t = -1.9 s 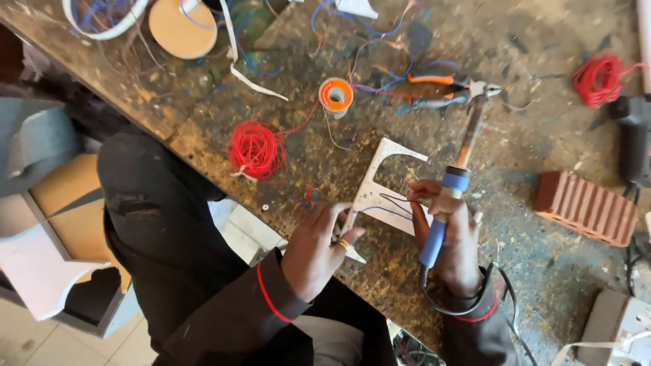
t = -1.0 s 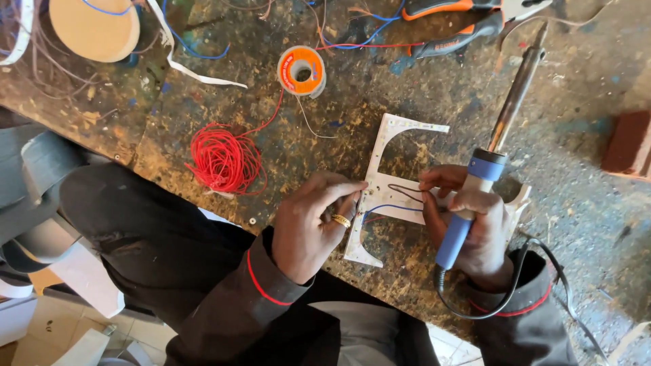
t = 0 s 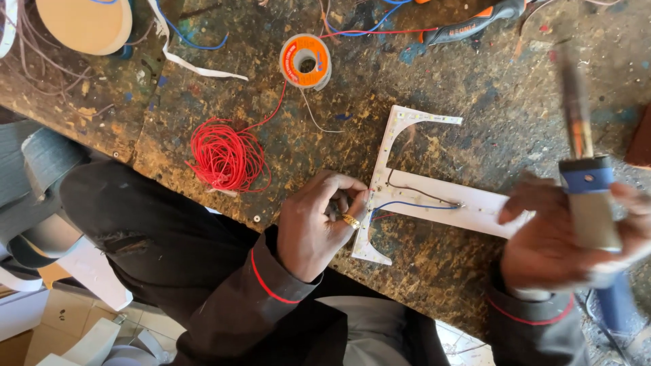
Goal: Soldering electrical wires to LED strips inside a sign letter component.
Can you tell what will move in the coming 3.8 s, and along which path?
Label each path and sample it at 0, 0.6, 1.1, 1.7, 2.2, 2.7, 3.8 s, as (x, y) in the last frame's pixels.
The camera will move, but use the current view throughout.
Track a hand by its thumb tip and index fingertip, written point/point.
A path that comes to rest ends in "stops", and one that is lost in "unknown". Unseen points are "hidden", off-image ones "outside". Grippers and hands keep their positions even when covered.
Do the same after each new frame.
blue and grey soldering iron: (587, 180) (601, 206) (531, 242) (499, 238) (494, 236) stops
right hand: (605, 269)/(599, 200) outside/(624, 188) (594, 246)/(579, 243) (550, 248)/(534, 247) (545, 244)/(525, 242) (544, 249)/(535, 257) (545, 254)/(528, 249)

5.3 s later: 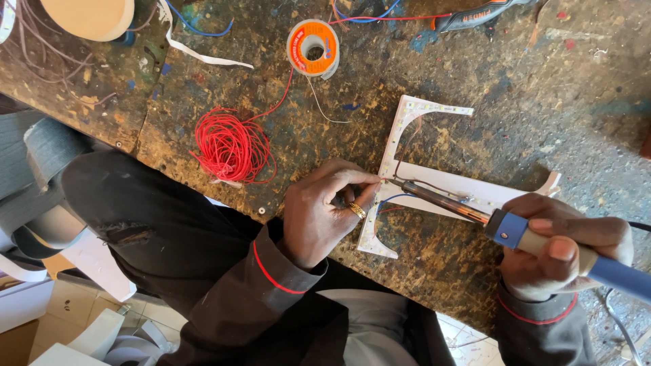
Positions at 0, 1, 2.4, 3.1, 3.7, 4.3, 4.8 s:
right hand: (560, 247)/(546, 243) (564, 245)/(557, 252) (579, 251)/(570, 235) (576, 257)/(562, 240) (583, 260)/(556, 239) (581, 259)/(553, 237) (588, 261)/(556, 236)

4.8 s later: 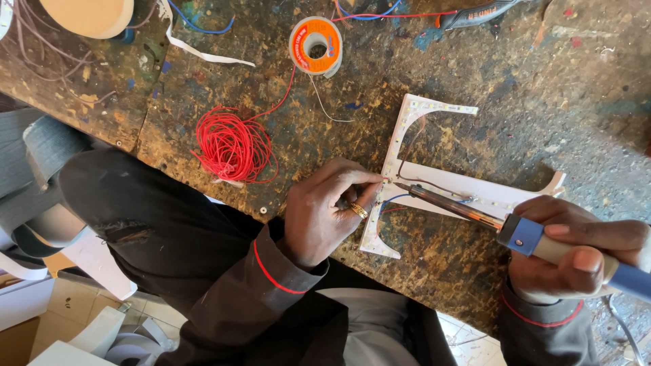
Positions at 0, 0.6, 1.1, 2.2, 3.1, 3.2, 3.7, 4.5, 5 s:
right hand: (593, 262)/(561, 237) (595, 263)/(569, 240) (596, 262)/(569, 244) (589, 260)/(560, 237) (586, 260)/(554, 240) (582, 260)/(552, 239) (582, 254)/(565, 236) (574, 255)/(550, 234) (580, 260)/(557, 238)

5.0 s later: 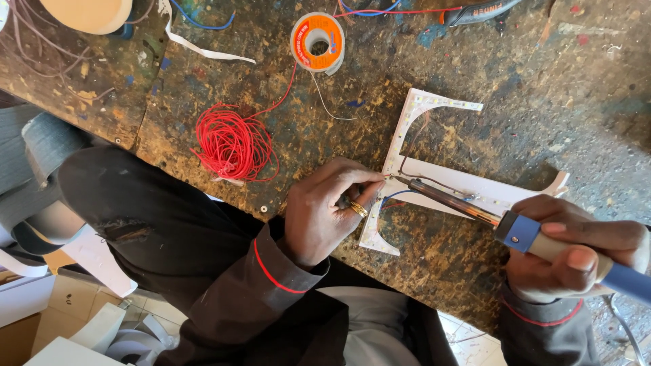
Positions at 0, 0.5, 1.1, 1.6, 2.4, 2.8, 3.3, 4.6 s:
blue and grey soldering iron: (519, 232) (514, 231) (520, 236) (533, 232) (534, 232) (536, 234) (527, 230) (521, 232)
right hand: (584, 259)/(560, 237) (576, 251)/(564, 232) (587, 276)/(563, 242) (611, 271)/(575, 239) (612, 269)/(578, 237) (617, 278)/(581, 238) (599, 260)/(565, 233) (587, 261)/(557, 234)

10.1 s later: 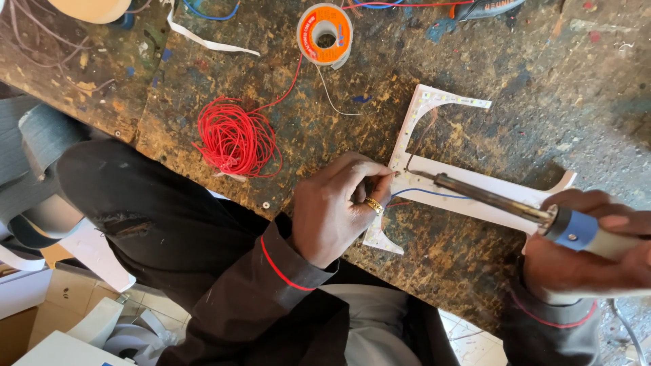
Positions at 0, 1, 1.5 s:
blue and grey soldering iron: (572, 229) (610, 210) hidden
left hand: (388, 176)/(384, 178) (375, 184)/(384, 189) (389, 182)/(385, 179)
right hand: outside/(613, 223) outside unknown

